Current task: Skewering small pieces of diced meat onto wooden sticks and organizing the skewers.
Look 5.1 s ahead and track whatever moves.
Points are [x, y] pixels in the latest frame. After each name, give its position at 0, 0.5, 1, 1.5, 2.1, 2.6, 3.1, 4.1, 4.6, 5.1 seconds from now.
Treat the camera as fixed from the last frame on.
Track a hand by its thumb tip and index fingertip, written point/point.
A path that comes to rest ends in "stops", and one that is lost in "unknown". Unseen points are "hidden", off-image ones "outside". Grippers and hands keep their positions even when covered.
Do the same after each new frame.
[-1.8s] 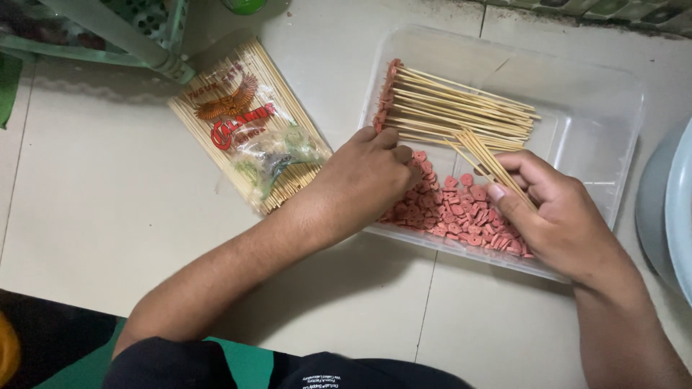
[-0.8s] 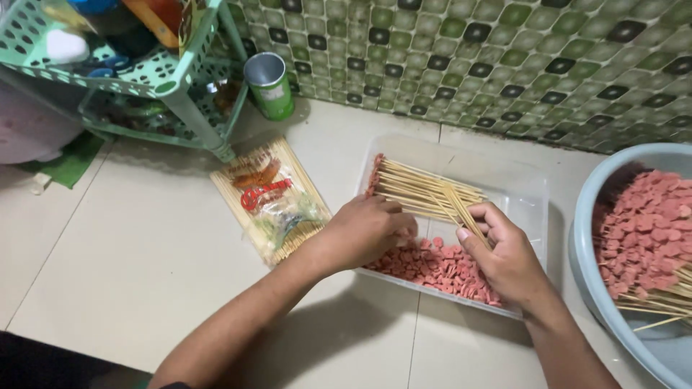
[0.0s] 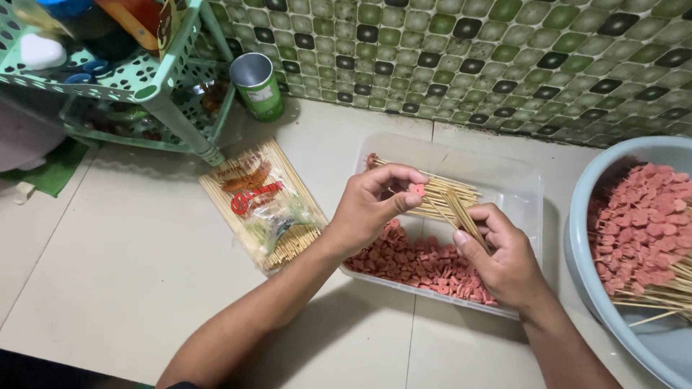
bundle of wooden skewers: [465, 219] [464, 218] [464, 215] [460, 214] [436, 184] [418, 156] [422, 164] [417, 156] [425, 230] [427, 244]
single wooden skewer: [449, 220] [447, 219] [450, 218] hidden hidden [432, 163] [437, 162] hidden hidden hidden
left hand: [426, 197]/[424, 177] [429, 201]/[431, 181] [420, 191]/[421, 177] [410, 191]/[408, 192] [401, 266]/[399, 259] [404, 265]/[395, 265] [399, 274]/[399, 267] [396, 269]/[397, 268] [396, 276]/[395, 270] [419, 185]/[415, 164]
right hand: [459, 234]/[454, 219] [459, 235]/[454, 220] [460, 232]/[455, 217] [459, 226]/[451, 223] [438, 195]/[436, 189] [440, 170]/[425, 156] [433, 167]/[414, 157] [418, 166]/[420, 164] [433, 241]/[430, 248] [434, 257]/[458, 266]

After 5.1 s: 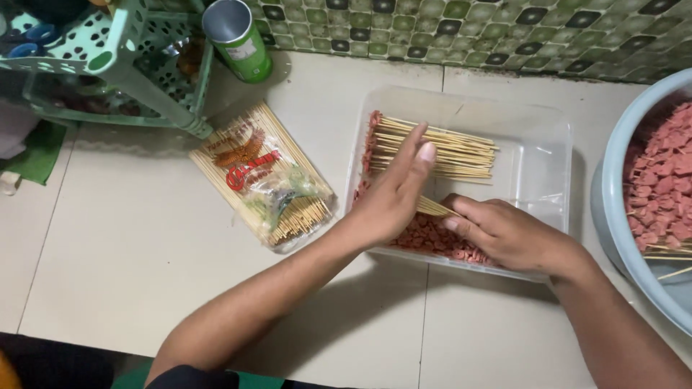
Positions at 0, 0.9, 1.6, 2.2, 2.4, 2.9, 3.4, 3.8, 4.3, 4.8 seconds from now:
bundle of wooden skewers: [439, 210] [452, 201] [461, 195] [461, 190] [468, 182] [484, 177] stops
round pink meat slice: hidden hidden hidden hidden hidden [437, 150] [439, 153] [439, 153] [443, 161] [444, 163]
left hand: [430, 152]/[424, 122] [415, 161]/[429, 145] [391, 217]/[395, 221] [404, 216]/[400, 217] [421, 208]/[423, 205] [434, 158]/[431, 149] [439, 163]/[445, 144] [438, 163]/[444, 145] [443, 175]/[447, 152] [439, 165]/[438, 156]
right hand: [447, 224]/[473, 231] [460, 217]/[454, 228] [465, 212]/[458, 205] [465, 207]/[459, 203] [473, 199]/[463, 185] [480, 196]/[477, 180] [478, 197]/[478, 186] [477, 196]/[477, 184] [475, 198]/[475, 186] [478, 195]/[471, 185]

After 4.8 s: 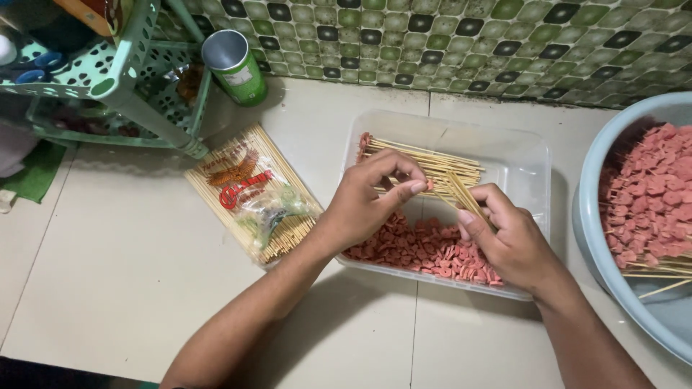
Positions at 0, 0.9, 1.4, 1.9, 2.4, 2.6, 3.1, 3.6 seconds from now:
bundle of wooden skewers: [468, 200] [418, 127] [415, 132] [413, 135] [417, 127] [432, 131] [435, 221] [457, 201]
single wooden skewer: [454, 206] [447, 144] [445, 142] [444, 135] [435, 140] [432, 142] [424, 147] [424, 147]
left hand: [424, 187]/[422, 179] [424, 263]/[409, 252] [424, 262]/[406, 255] [425, 264]/[406, 256] [424, 262]/[406, 255] [414, 262]/[413, 249] [392, 240]/[391, 238] [403, 230]/[406, 226]
right hand: [463, 215]/[456, 206] [438, 142]/[425, 136] [440, 148]/[424, 133] [438, 144]/[421, 129] [429, 148]/[423, 132] [433, 148]/[429, 151] [444, 236]/[438, 241] [453, 219]/[447, 217]

